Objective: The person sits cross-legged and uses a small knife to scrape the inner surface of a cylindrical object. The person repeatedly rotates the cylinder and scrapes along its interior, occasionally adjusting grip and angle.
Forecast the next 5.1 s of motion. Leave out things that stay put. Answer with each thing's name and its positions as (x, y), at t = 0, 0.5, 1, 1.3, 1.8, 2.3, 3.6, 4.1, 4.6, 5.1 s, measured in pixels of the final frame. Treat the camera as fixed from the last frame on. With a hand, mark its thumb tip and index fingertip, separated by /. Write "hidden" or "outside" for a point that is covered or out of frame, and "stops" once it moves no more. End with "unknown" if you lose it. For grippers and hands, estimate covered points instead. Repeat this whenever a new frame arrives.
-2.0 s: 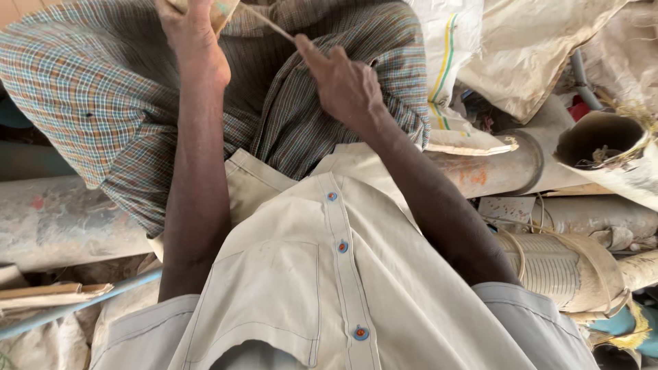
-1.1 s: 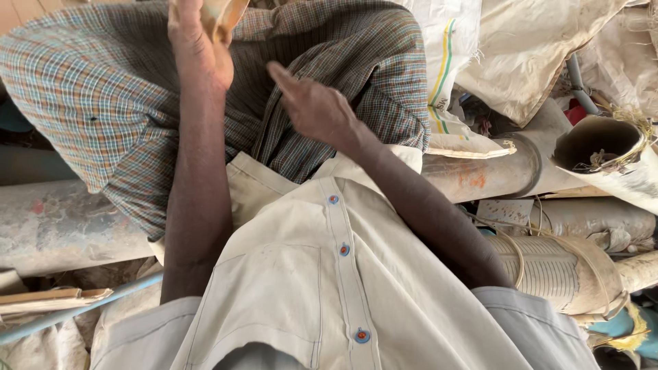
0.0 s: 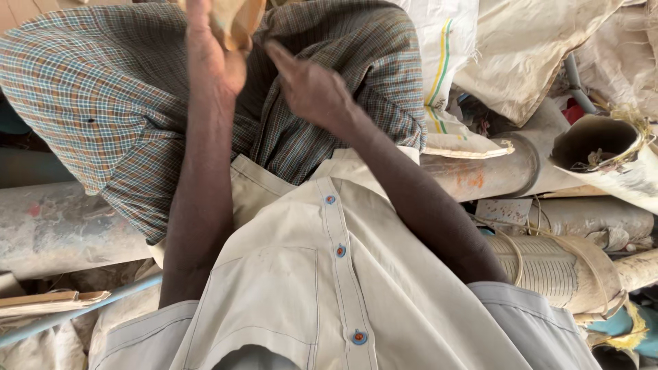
beige plastic pipe fitting: (235, 18) (236, 18) (231, 20) (230, 21) (239, 25) (241, 23) (209, 17) (221, 19) (212, 7) (218, 11)
small green-handled knife: (265, 43) (272, 34) (289, 32) (289, 39) (293, 46) (257, 49) (277, 56) (289, 55) (270, 49) (267, 47)
left hand: (192, 2)/outside (195, 1)/outside outside (199, 0)/outside (199, 6)/(220, 1) (190, 8)/outside (170, 6)/outside (166, 4)/outside (157, 5)/outside (155, 3)/outside
right hand: (289, 67)/(281, 34) (287, 69)/(280, 30) (292, 71)/(290, 37) (297, 77)/(299, 44) (284, 73)/(284, 37) (271, 71)/(271, 32) (283, 86)/(283, 56) (282, 78)/(282, 44) (284, 82)/(280, 51) (286, 73)/(276, 42)

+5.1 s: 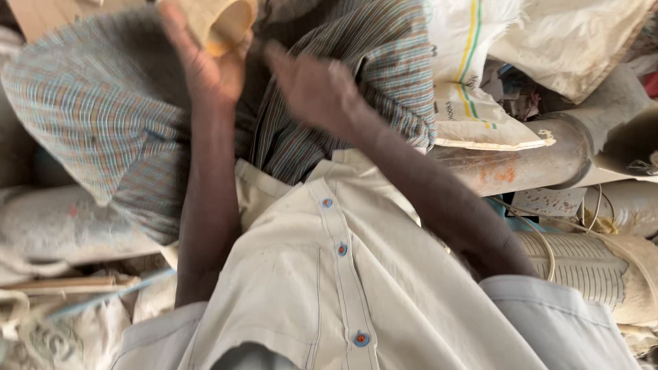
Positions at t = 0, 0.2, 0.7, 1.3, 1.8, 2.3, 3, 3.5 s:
beige plastic pipe fitting: (218, 20) (214, 21) (221, 21) (222, 33) (223, 34) (218, 31) (219, 28) (220, 26)
small green-handled knife: (265, 53) (261, 53) (252, 35) (250, 61) (250, 25) (286, 44) (271, 76) (274, 62)
left hand: (155, 21)/outside (154, 22)/outside (165, 25)/outside (162, 26)/(194, 6) (174, 19)/(202, 21) (187, 9)/(197, 8) (181, 13)/(193, 27) (188, 19)/(203, 26)
right hand: (286, 79)/(274, 48) (287, 82)/(271, 50) (290, 78)/(274, 44) (273, 78)/(259, 48) (286, 65)/(258, 26) (299, 89)/(293, 55) (304, 113)/(294, 73) (293, 99)/(288, 62)

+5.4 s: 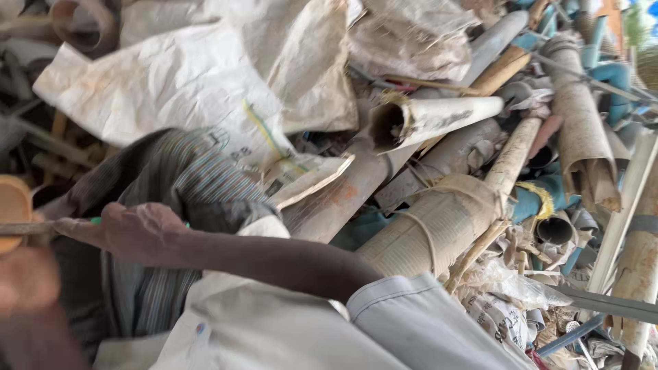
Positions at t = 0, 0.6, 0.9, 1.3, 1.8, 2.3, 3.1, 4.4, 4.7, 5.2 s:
beige plastic pipe fitting: hidden (96, 122) (91, 117) (122, 108) (115, 118) (114, 123) (121, 114) (128, 115) (142, 115) (138, 119)
small green-handled knife: (51, 227) (145, 174) (164, 129) (160, 135) (159, 161) (155, 170) (170, 155) (186, 145) (177, 163) (181, 153)
right hand: (118, 226)/(77, 212) (184, 176)/(161, 142) (199, 161)/(185, 129) (182, 167)/(162, 135) (196, 172)/(180, 144) (182, 173)/(163, 144) (190, 165)/(177, 137) (199, 169)/(186, 140) (199, 177)/(185, 150) (193, 175)/(182, 151)

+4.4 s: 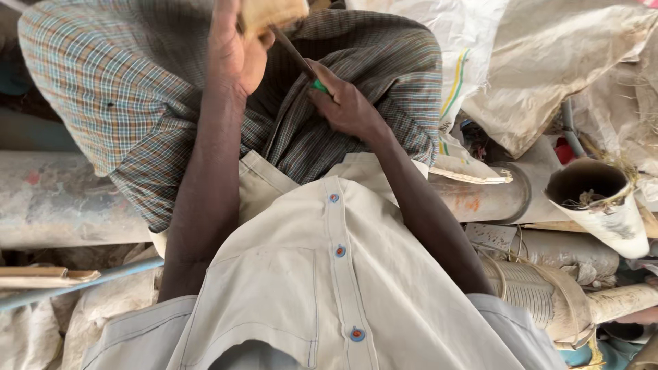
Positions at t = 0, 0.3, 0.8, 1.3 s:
small green-handled knife: (306, 69) (289, 82) (297, 74) (308, 67)
left hand: (241, 4)/outside (252, 11)/outside (240, 8)/outside (245, 7)/outside

